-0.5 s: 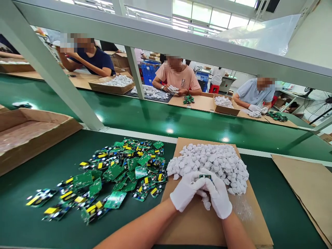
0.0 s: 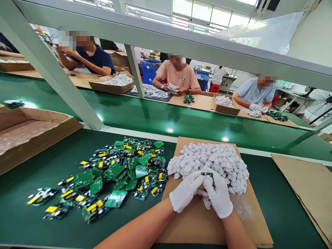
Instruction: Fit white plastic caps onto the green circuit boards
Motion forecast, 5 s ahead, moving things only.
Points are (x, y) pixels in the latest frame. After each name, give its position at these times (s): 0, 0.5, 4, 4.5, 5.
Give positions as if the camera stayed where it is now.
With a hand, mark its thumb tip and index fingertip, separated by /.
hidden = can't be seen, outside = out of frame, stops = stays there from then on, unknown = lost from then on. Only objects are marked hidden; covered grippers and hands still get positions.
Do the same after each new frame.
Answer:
green circuit board: (207, 176) (204, 175) hidden hidden (196, 171)
left hand: (207, 176)/(214, 177) (210, 178)/(208, 183) unknown
right hand: (205, 179)/(205, 167) (211, 175)/(204, 166) unknown

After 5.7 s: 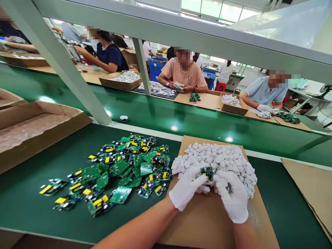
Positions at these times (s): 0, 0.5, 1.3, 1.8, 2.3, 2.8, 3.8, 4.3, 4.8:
green circuit board: (207, 173) (205, 172) (199, 180) (205, 180) (210, 181) (207, 181) (213, 188) (212, 186) (212, 181)
left hand: (211, 176)/(213, 168) (211, 176)/(216, 170) (215, 182)/(214, 180) (213, 180)/(213, 183) (212, 179)/(211, 184) (216, 184)/(213, 184) (212, 183)/(216, 178) (213, 185)/(218, 176) (217, 184)/(221, 176)
right hand: (219, 181)/(219, 174) (217, 182)/(217, 174) (210, 181)/(206, 173) (209, 181)/(214, 164) (209, 185)/(212, 167) (210, 191)/(213, 165) (214, 180)/(209, 167) (212, 180)/(210, 166) unknown

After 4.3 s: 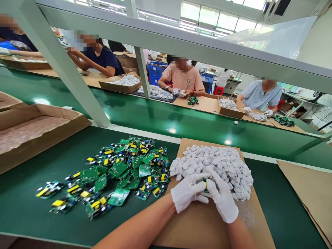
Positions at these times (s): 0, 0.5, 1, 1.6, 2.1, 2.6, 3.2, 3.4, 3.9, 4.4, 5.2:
green circuit board: (206, 183) (206, 178) (206, 176) (206, 177) (205, 157) (179, 146) (154, 136) stops
green circuit board: hidden hidden hidden hidden hidden hidden (161, 159) (158, 156) (201, 170) (197, 181) (189, 181)
small white plastic cap: hidden hidden hidden (205, 195) (205, 195) (205, 195) (205, 195) (205, 195) (205, 194) (212, 215) hidden
left hand: (209, 185)/(214, 176) (213, 184)/(217, 176) (207, 177)/(212, 181) (211, 182)/(207, 187) (201, 156)/(200, 151) unknown

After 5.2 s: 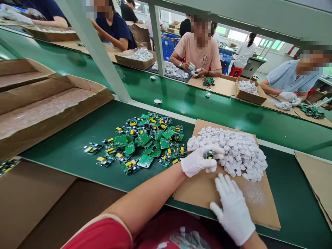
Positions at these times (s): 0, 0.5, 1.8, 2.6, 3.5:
green circuit board: (210, 156) (217, 161) (221, 161) (218, 159) (223, 162)
left hand: (217, 164)/(222, 154) (222, 162)/(224, 157) (222, 163)/(225, 153) (228, 163)/(224, 166) (226, 162)/(227, 166)
right hand: (209, 207)/(210, 183) (211, 208)/(209, 183) (225, 163)/(223, 159) (220, 166)/(217, 159) (224, 164)/(222, 152)

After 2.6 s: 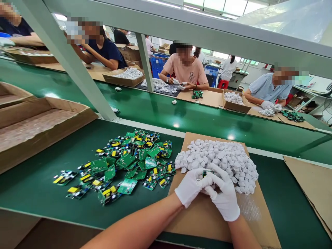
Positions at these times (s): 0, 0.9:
right hand: (209, 182)/(206, 175) (213, 180)/(211, 167)

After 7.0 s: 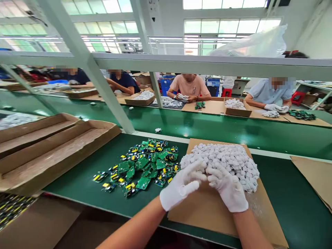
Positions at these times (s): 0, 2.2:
left hand: (196, 181)/(204, 162) (205, 166)/(208, 165)
right hand: (233, 177)/(214, 167) (243, 167)/(236, 164)

